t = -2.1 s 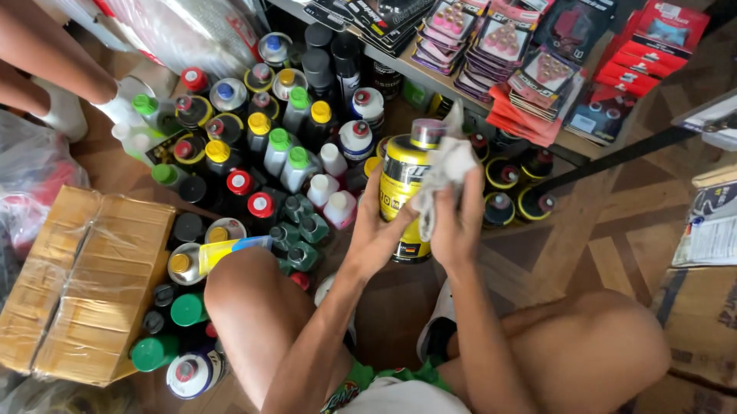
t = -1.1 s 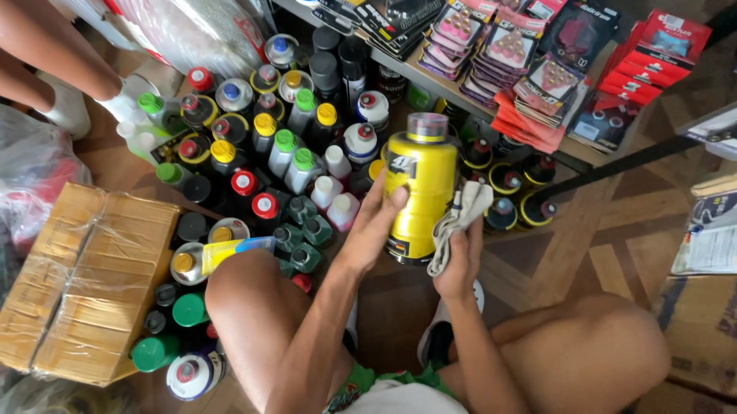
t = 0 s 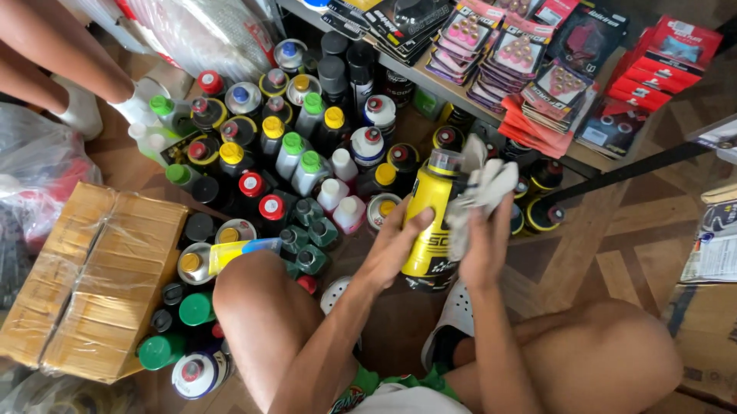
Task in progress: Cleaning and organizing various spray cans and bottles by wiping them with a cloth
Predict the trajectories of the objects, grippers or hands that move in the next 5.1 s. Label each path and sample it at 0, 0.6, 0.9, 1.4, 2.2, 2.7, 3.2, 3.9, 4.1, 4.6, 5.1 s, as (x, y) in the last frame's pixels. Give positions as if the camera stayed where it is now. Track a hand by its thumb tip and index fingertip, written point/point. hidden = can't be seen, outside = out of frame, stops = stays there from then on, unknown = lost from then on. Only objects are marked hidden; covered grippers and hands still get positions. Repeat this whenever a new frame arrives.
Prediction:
yellow and black spray can: (435, 222) (441, 199) (431, 215) (439, 198) (419, 230) (422, 209) (400, 209) (395, 196) (400, 192) (421, 194) (422, 214)
grey-white cloth: (479, 193) (462, 247) (471, 193) (457, 249) (469, 216) (450, 251) (448, 233) (431, 263) (465, 224) (434, 229) (476, 247)
left hand: (433, 211)/(428, 197) (457, 220)/(427, 170) (439, 216)/(425, 180) (442, 214)/(416, 165) (420, 222)/(404, 198) (442, 236)/(410, 177) (399, 221)/(391, 184) (414, 239)/(388, 171) (424, 238)/(393, 165) (443, 249)/(400, 166) (440, 250)/(409, 179)
right hand: (465, 202)/(505, 171) (440, 253)/(482, 226) (452, 201)/(485, 152) (426, 254)/(471, 225) (465, 221)/(477, 183) (433, 261)/(471, 224) (431, 250)/(433, 231) (437, 216)/(415, 224) (460, 255)/(476, 215) (398, 244)/(432, 208) (470, 264)/(488, 217)

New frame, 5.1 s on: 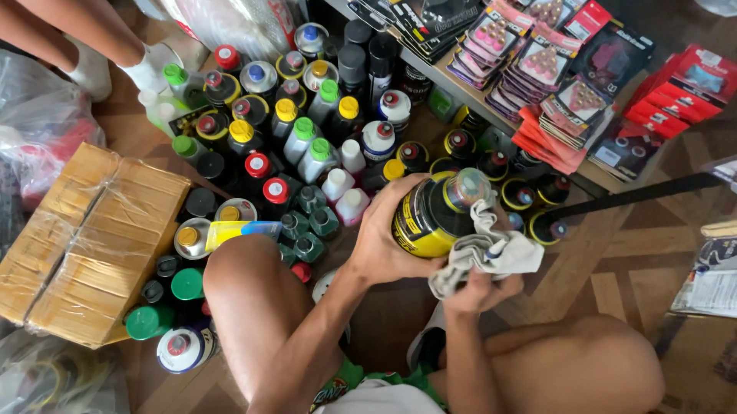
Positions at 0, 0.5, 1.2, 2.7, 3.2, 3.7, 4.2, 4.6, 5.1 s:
yellow and black spray can: (438, 214) (438, 264) (433, 201) (446, 108) (438, 120) (431, 129) stops
grey-white cloth: (486, 253) (494, 223) (452, 246) (508, 163) (472, 128) (467, 116) (471, 122) (472, 124) (494, 137)
blue and white spray can: (394, 109) (394, 109) (394, 109) (394, 109) (394, 109) (394, 109) (398, 105) (400, 102) (402, 90)
left hand: (451, 252)/(429, 177) (431, 296)/(427, 204) (439, 246)/(422, 180) (444, 138)/(440, 88) (434, 148)/(428, 104) (426, 150)/(425, 119) (421, 117)/(400, 89) (385, 96)/(381, 94) (414, 116)/(388, 80)
right hand: (478, 270)/(501, 225) (494, 228)/(510, 200) (444, 251)/(459, 229) (502, 168)/(512, 151) (461, 133)/(471, 117) (461, 114)/(470, 105) (464, 121)/(472, 114) (465, 130)/(472, 122) (480, 138)/(490, 125)

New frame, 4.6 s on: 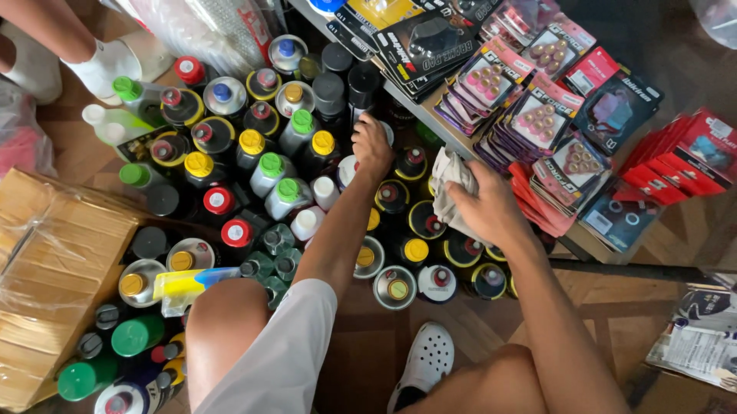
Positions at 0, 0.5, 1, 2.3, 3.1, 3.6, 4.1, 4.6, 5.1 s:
grey-white cloth: (453, 187) (475, 210) (459, 233) (415, 409) (330, 364) (368, 360) (350, 394) (370, 367) (333, 370)
blue and white spray can: (381, 135) (382, 127) (390, 150) (292, 411) (290, 388) outside (264, 404) (283, 391) (267, 410)
left hand: (366, 124)/(361, 121) (395, 151)/(368, 110) (404, 163)/(373, 91) (317, 371)/(316, 292) (307, 359)/(315, 308) (328, 405)/(291, 304) (272, 377)/(285, 314) (283, 363)/(290, 285) (299, 392)/(274, 304)
right hand: (443, 196)/(453, 182) (458, 212)/(473, 192) (458, 231)/(456, 212) outside/(439, 378) (314, 388)/(325, 317) (337, 363)/(372, 327) (337, 409)/(331, 380) (332, 378)/(381, 325) (314, 390)/(339, 319)

